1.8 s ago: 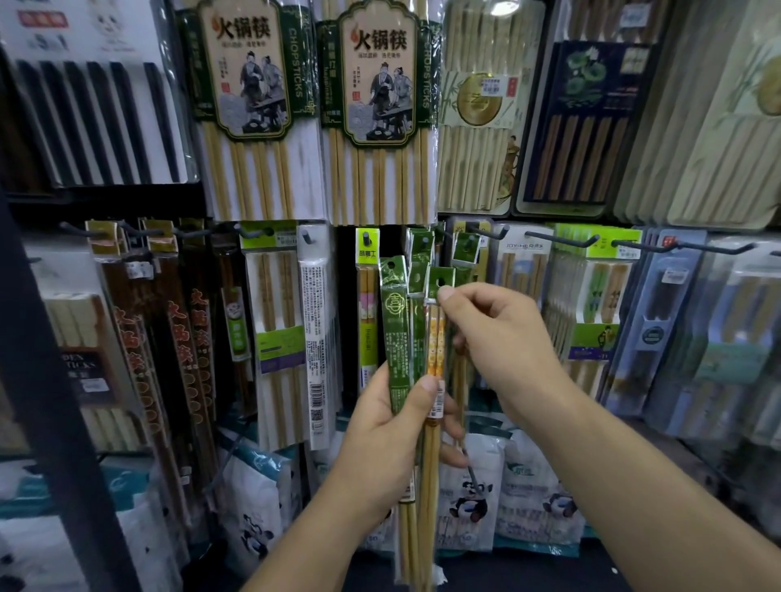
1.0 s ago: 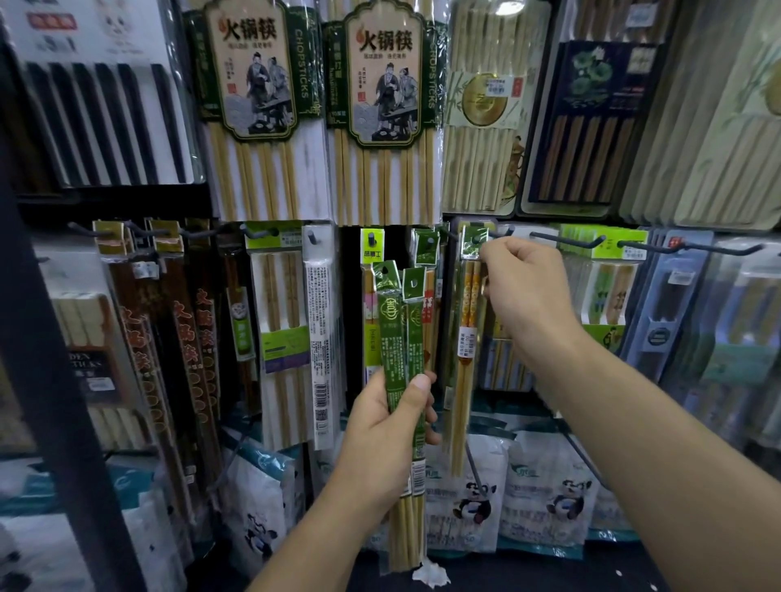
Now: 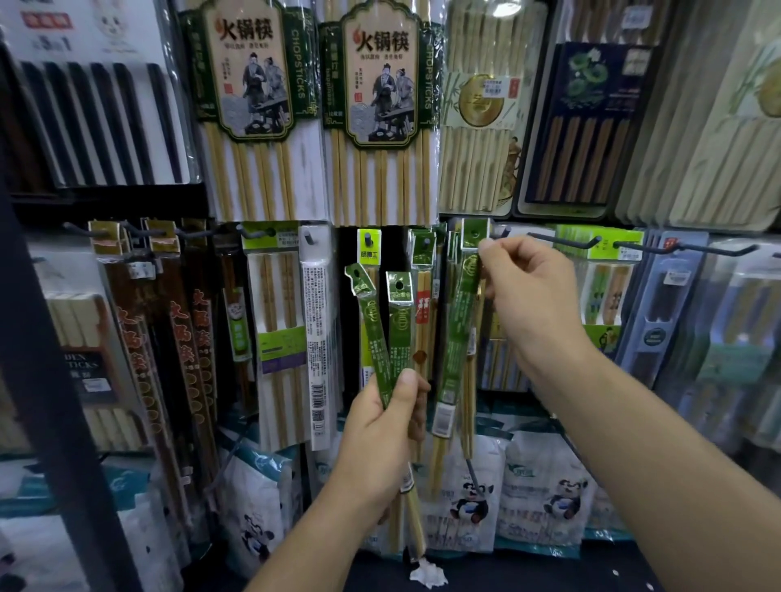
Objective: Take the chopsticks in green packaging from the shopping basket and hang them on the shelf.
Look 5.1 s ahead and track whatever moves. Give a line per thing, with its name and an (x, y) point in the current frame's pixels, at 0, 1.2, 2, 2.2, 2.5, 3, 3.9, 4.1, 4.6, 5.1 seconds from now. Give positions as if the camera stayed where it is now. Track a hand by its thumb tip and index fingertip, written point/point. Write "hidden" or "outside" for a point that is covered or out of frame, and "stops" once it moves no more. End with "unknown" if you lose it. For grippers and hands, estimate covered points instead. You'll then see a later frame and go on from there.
green chopstick pack: (399, 409) (435, 375) (460, 338) hidden hidden hidden hidden hidden hidden hidden
green chopstick pack with red label: hidden (398, 418) (416, 395) (454, 382) (469, 363) (467, 365) (464, 339) (464, 339) hidden hidden
left hand: (411, 373)/(432, 390) (415, 376)/(438, 378) (423, 376)/(442, 367) (462, 376)/(476, 353) (478, 348)/(481, 337) (474, 356)/(476, 345) (347, 568)/(344, 571) outside outside outside
right hand: (485, 239)/(477, 263) (460, 270)/(448, 296) (483, 273)/(478, 292) (471, 275)/(463, 295) (486, 235)/(483, 279) (481, 245)/(477, 271) outside outside outside outside

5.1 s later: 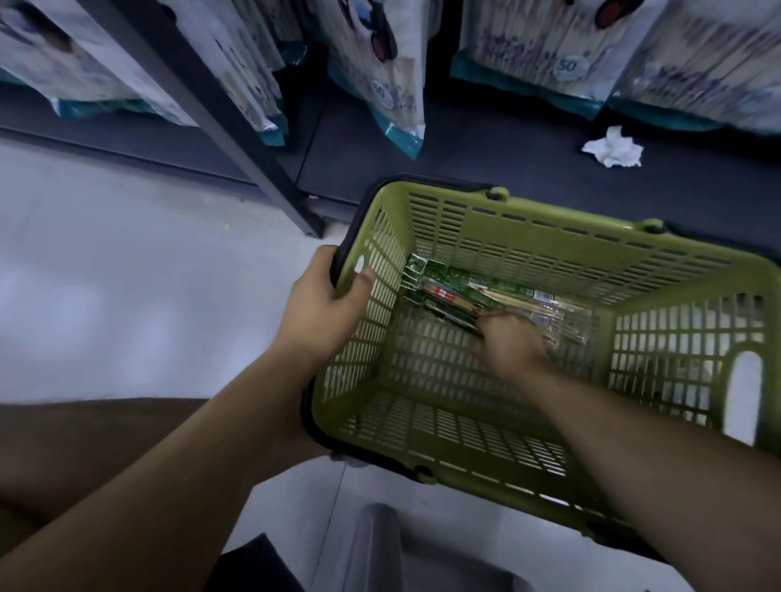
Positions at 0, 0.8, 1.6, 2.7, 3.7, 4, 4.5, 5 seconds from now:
bunch of green chopstick packs: (488, 311) (372, 286) (385, 301) (399, 313) (394, 308) (395, 310) (406, 314) (400, 320)
green chopstick pack with blue pattern: hidden hidden hidden hidden (487, 309) (491, 318) (456, 317) (420, 324)
left hand: (367, 266)/(359, 267) (375, 254)/(386, 263) (397, 275)/(402, 279) (425, 286)/(421, 278) (415, 282)/(412, 273) (416, 284)/(410, 270) (432, 285)/(422, 283) (419, 283)/(413, 279)
right hand: (477, 339)/(482, 336) (435, 313)/(444, 303) (481, 332)/(479, 323) (407, 327)/(411, 296) (497, 313)/(493, 306) (488, 323)/(485, 317) (444, 318)/(455, 324) (440, 298)/(434, 318)

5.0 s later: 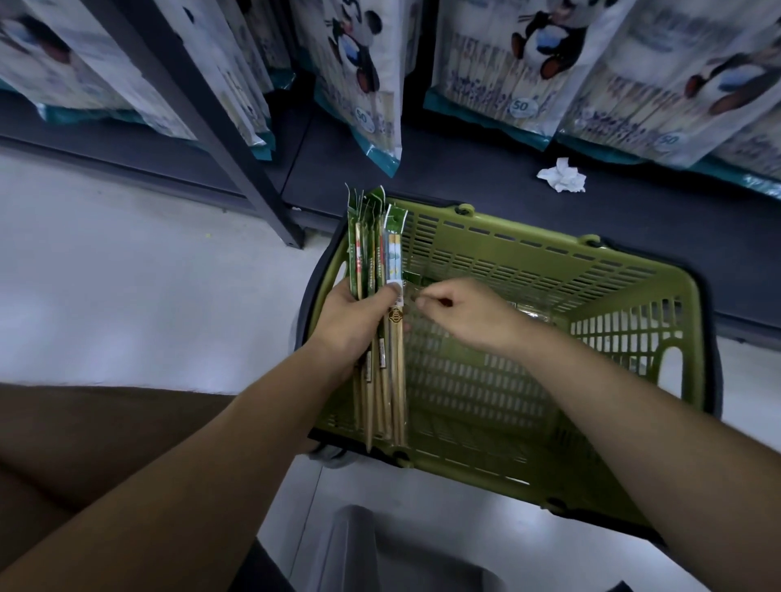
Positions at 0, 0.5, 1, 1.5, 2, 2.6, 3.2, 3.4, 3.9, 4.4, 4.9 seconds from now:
bunch of green chopstick packs: (378, 320) (374, 312) (377, 316) (427, 281) (668, 85) hidden hidden hidden hidden hidden hidden
green chopstick pack with red label: hidden hidden (464, 327) (443, 285) (676, 134) hidden hidden hidden hidden hidden hidden
left hand: (396, 286)/(391, 282) (396, 286)/(388, 280) (401, 300)/(391, 284) (438, 255)/(433, 235) outside unknown
right hand: (415, 300)/(409, 318) (470, 315)/(469, 303) (462, 341)/(472, 337) (441, 270)/(451, 278) outside unknown

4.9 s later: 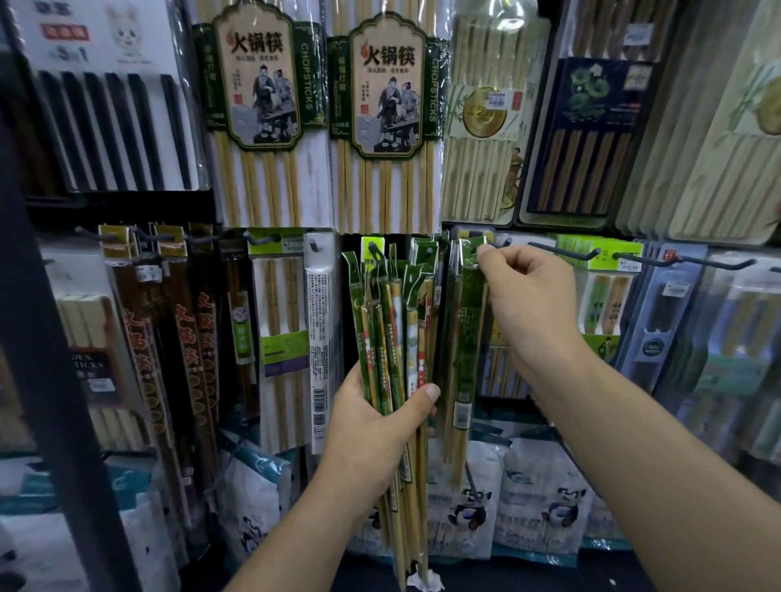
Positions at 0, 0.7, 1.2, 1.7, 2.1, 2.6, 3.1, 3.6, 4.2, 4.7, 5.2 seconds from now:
green chopstick pack with red label: (422, 415) (428, 415) (460, 360) (476, 367) (457, 363) hidden hidden hidden hidden hidden hidden
green chopstick pack with blue pattern: hidden hidden (414, 412) (416, 414) (424, 419) (450, 384) (459, 352) (454, 353) (454, 353) (454, 353) hidden
green chopstick pack: hidden hidden hidden hidden hidden (410, 409) (410, 407) (417, 410) (472, 368) (471, 363) (459, 367)
left hand: (432, 387)/(409, 363) (440, 391)/(414, 360) (429, 390)/(409, 369) (430, 390)/(411, 367) (441, 395)/(419, 373) (427, 388)/(411, 371) (422, 391)/(409, 376) (430, 393)/(415, 375) (416, 390)/(408, 383) (419, 392)/(410, 382) (431, 400)/(421, 374)
right hand: (484, 246)/(488, 285) (439, 292)/(439, 305) (492, 243)/(479, 275) (490, 247)/(501, 291) (429, 296)/(426, 303) (474, 265)/(462, 278) (487, 250)/(483, 285) (460, 271)/(453, 290) (492, 246)/(485, 278) (480, 266)/(484, 292) (426, 301)/(423, 306)

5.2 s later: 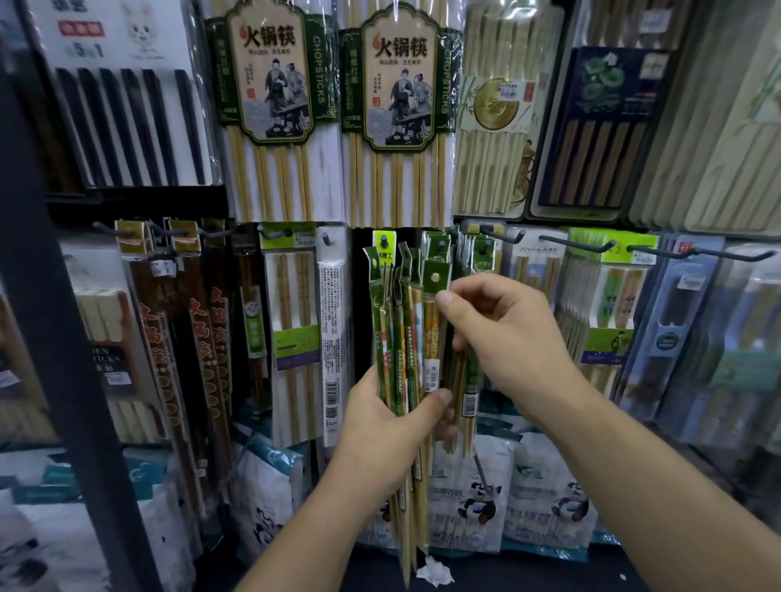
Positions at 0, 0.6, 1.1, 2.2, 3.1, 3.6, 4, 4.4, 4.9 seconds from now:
green chopstick pack with orange pattern: (430, 403) (479, 357) (483, 358) hidden hidden hidden hidden hidden hidden
green chopstick pack with blue pattern: hidden hidden hidden (462, 361) (485, 357) (468, 352) stops
green chopstick pack: hidden hidden hidden hidden hidden hidden (443, 384) (490, 369) (489, 361)
green chopstick pack with red label: hidden hidden hidden (411, 400) (414, 403) (426, 399) (427, 402) (412, 400) (416, 403)
left hand: (444, 393)/(434, 367) (447, 375)/(430, 377) (430, 368)/(428, 375) (418, 364)/(421, 369) (425, 374)/(425, 376) (437, 377)/(434, 378) (433, 372)/(435, 362) (414, 368)/(423, 370) (424, 372)/(428, 371)
right hand: (439, 294)/(436, 299) (496, 242)/(488, 269) (492, 257)/(494, 282) (501, 244)/(495, 279) (498, 254)/(507, 292) (441, 283)/(437, 290) (458, 276)/(449, 292) (499, 241)/(496, 271) (490, 258)/(489, 274)

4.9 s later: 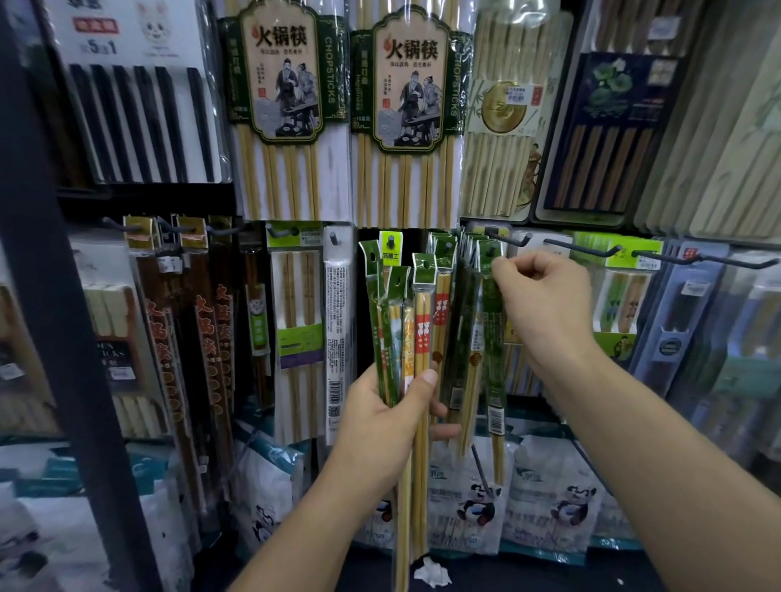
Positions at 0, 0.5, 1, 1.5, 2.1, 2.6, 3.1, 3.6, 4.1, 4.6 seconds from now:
bunch of green chopstick packs: (404, 413) (395, 410) (382, 407) (394, 414) (406, 403) (408, 413) (405, 409) (403, 419) (402, 418) (413, 417)
green chopstick pack: (494, 363) (475, 368) (475, 368) (475, 368) hidden hidden hidden hidden hidden hidden
green chopstick pack with red label: (421, 403) (438, 387) (431, 376) (437, 343) stops
green chopstick pack with orange pattern: hidden (407, 406) (391, 407) (406, 404) (490, 371) (487, 365) (473, 355) (473, 355) (473, 355) hidden
green chopstick pack with blue pattern: hidden hidden hidden hidden (418, 409) (420, 422) (434, 415) (499, 368) (496, 369) (475, 350)
left hand: (429, 373)/(433, 372) (428, 369)/(431, 363) (406, 365)/(414, 362) (412, 362)/(420, 366) (425, 369)/(438, 371) (428, 367)/(431, 367) (444, 373)/(447, 371) (428, 367)/(417, 354) (424, 371)/(396, 337) (434, 365)/(440, 376)
right hand: (496, 260)/(495, 276) (459, 260)/(451, 289) (460, 252)/(465, 297) (442, 276)/(431, 308) (503, 254)/(498, 282) (498, 258)/(500, 289) (453, 296)/(448, 314) (501, 251)/(496, 276) (501, 253)/(500, 283) (489, 272)/(489, 291)

